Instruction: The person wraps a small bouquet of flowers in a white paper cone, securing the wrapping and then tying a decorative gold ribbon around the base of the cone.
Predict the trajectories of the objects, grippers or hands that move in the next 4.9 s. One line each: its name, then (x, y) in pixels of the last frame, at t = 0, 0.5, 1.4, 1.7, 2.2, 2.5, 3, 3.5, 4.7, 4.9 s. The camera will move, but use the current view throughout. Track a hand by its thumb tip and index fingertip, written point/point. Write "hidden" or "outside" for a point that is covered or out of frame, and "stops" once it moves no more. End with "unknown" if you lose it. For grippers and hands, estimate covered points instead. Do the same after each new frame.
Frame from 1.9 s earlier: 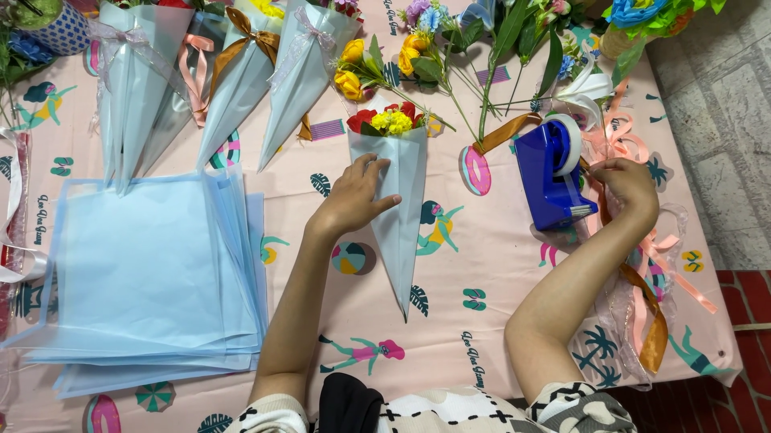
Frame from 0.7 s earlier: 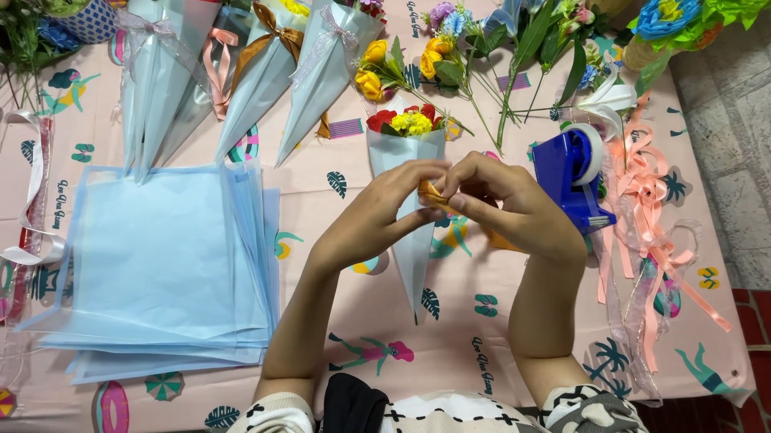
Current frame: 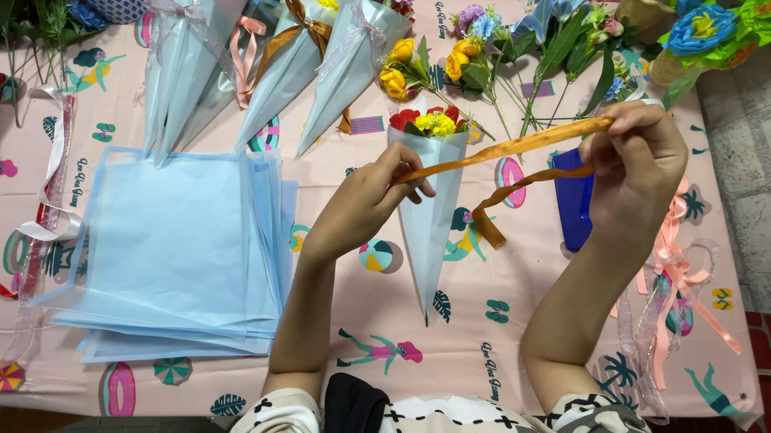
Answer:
gold satin ribbon: (548, 136) (479, 162) (479, 176) (475, 183) (476, 193) (428, 173) (419, 187) (475, 167) (471, 192) (476, 189)
left hand: (412, 177)/(416, 178) (437, 195)/(449, 162) (436, 187)/(444, 152) (455, 203)/(457, 149) (463, 231)/(471, 196) (417, 182)/(390, 129) (379, 147)/(358, 108) (436, 181)/(430, 134) (453, 209)/(467, 153) (451, 218)/(465, 163)
right hand: (617, 127)/(615, 133) (522, 135)/(516, 103) (486, 153)/(489, 158) (474, 159)/(489, 162) (473, 156)/(479, 144) (437, 180)/(434, 177) (431, 211)/(431, 216) (512, 159)/(499, 161) (495, 157)/(479, 167) (507, 155)/(493, 165)

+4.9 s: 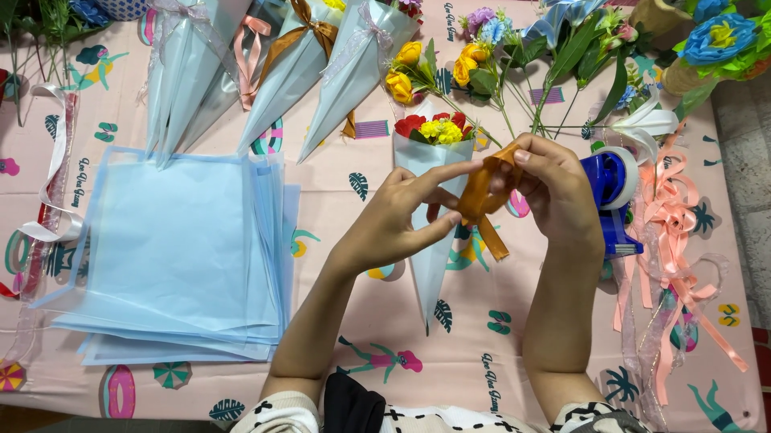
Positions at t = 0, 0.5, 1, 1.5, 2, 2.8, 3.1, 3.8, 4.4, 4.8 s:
gold satin ribbon: (485, 189) (463, 221) (422, 172) (453, 175) (477, 205) (464, 210) (458, 187) (452, 178) (467, 199) (442, 187)
left hand: (460, 218)/(477, 162) (443, 246)/(454, 198) (386, 162)/(369, 118) (406, 154)/(401, 126) (448, 202)/(468, 174) (448, 220)/(465, 182) (431, 209)/(434, 147) (426, 182)/(431, 130) (451, 209)/(463, 175) (422, 208)/(422, 160)
right hand: (518, 155)/(503, 164) (479, 201)/(471, 212) (439, 193)/(434, 182) (465, 178)/(452, 190) (474, 180)/(468, 204) (474, 195)/(471, 186) (486, 169)/(445, 177) (463, 181)/(452, 196) (460, 197)/(458, 190) (456, 212)/(435, 176)

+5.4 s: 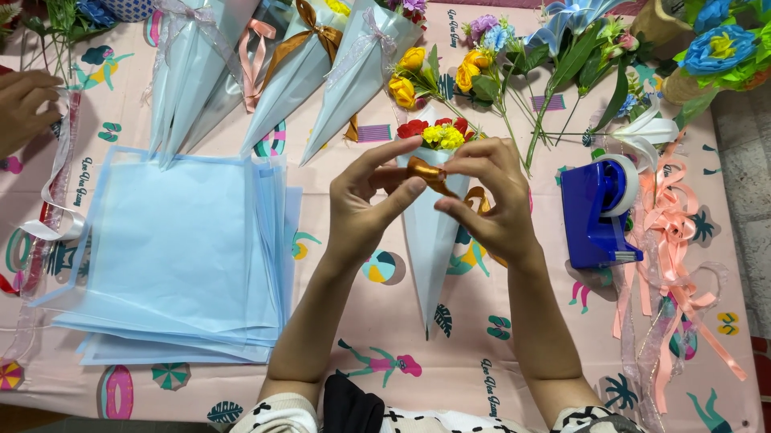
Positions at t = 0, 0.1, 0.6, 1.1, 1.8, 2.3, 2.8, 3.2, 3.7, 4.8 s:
gold satin ribbon: (434, 179) (443, 184) (444, 180) (416, 203) (392, 189) (391, 177) (441, 203) (438, 283) (443, 253) (407, 221)
left hand: (427, 183)/(416, 134) (452, 197)/(444, 141) (443, 192)/(436, 143) (396, 179)/(359, 112) (345, 138)/(260, 114) (374, 141)/(295, 93) (425, 227)/(427, 141) (431, 314)/(470, 209) (439, 268)/(426, 161) (400, 209)/(388, 135)
right hand: (432, 199)/(441, 167) (428, 202)/(440, 172) (440, 190)/(441, 186) (432, 229)/(422, 220) (426, 206)/(415, 213) (433, 206)/(434, 213) (467, 188)/(452, 188) (465, 286)/(473, 268) (473, 240)/(470, 236) (450, 230)/(446, 234)

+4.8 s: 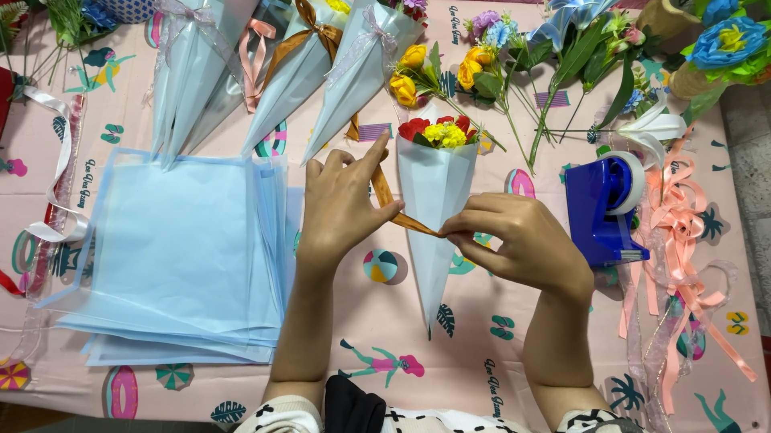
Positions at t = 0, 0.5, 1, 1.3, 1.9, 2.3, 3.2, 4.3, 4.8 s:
gold satin ribbon: (407, 221) (435, 253) (435, 260) (441, 273) (394, 153) (412, 169) (438, 209) (381, 169) (439, 195)
left hand: (400, 209)/(388, 135) (419, 280)/(456, 188) (403, 276)/(457, 188) (446, 300)/(482, 251) (378, 162)/(385, 109) (393, 158)/(413, 108) (467, 222)/(469, 161) (396, 168)/(327, 99) (448, 215)/(429, 128)
right hand: (450, 230)/(446, 235) (465, 206)/(463, 205) (472, 226)/(469, 222) (466, 213)/(462, 222) (444, 189)/(430, 175) (408, 206)/(414, 198) (450, 212)/(426, 202) (435, 264)/(461, 263) (511, 187)/(520, 150)

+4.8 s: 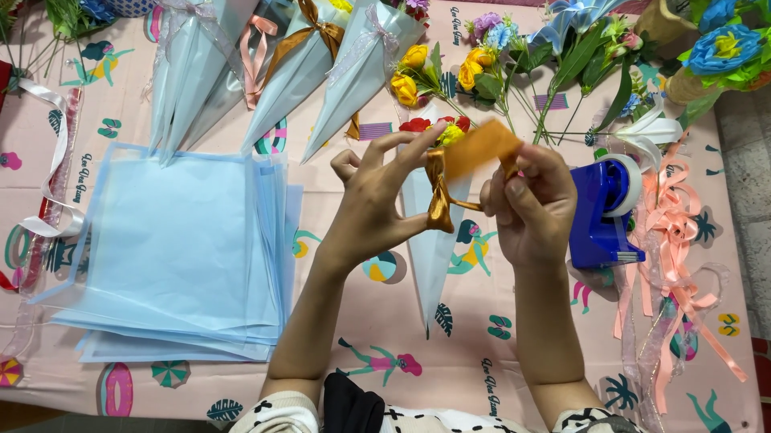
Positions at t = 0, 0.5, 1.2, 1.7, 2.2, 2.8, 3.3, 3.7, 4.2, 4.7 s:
left hand: (449, 213)/(433, 125) (470, 222)/(428, 116) (455, 220)/(427, 114) (445, 222)/(425, 124) (453, 233)/(435, 134) (459, 223)/(430, 128) (463, 226)/(435, 126) (469, 225)/(438, 126) (467, 227)/(433, 127) (469, 235)/(437, 130)
right hand: (513, 185)/(522, 149) (454, 172)/(450, 164) (442, 178)/(442, 179) (440, 185)/(431, 183) (458, 191)/(449, 183) (456, 194)/(452, 158) (457, 195)/(461, 162) (454, 175)/(465, 175) (476, 175)/(483, 171) (523, 175)/(513, 173)

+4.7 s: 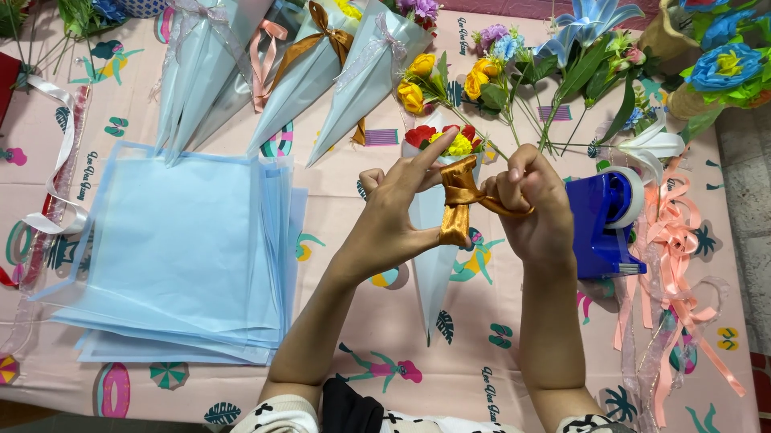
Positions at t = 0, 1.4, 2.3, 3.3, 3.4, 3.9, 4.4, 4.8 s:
gold satin ribbon: (460, 196) (434, 210) (452, 208) (458, 212) (455, 209) (461, 208) (446, 204) (446, 207)
left hand: (476, 239)/(448, 135) (427, 238)/(415, 144) (470, 245)/(461, 158) (466, 226)/(474, 171) (452, 212)/(474, 171) (451, 210)/(473, 174) (436, 197)/(453, 171) (444, 202)/(464, 173)
right hand: (530, 182)/(520, 180) (507, 232)/(497, 230) (466, 221)/(481, 195) (473, 194)/(490, 181) (473, 187)/(482, 183) (519, 188)/(511, 182) (499, 192)/(497, 185) (481, 215)/(478, 178)

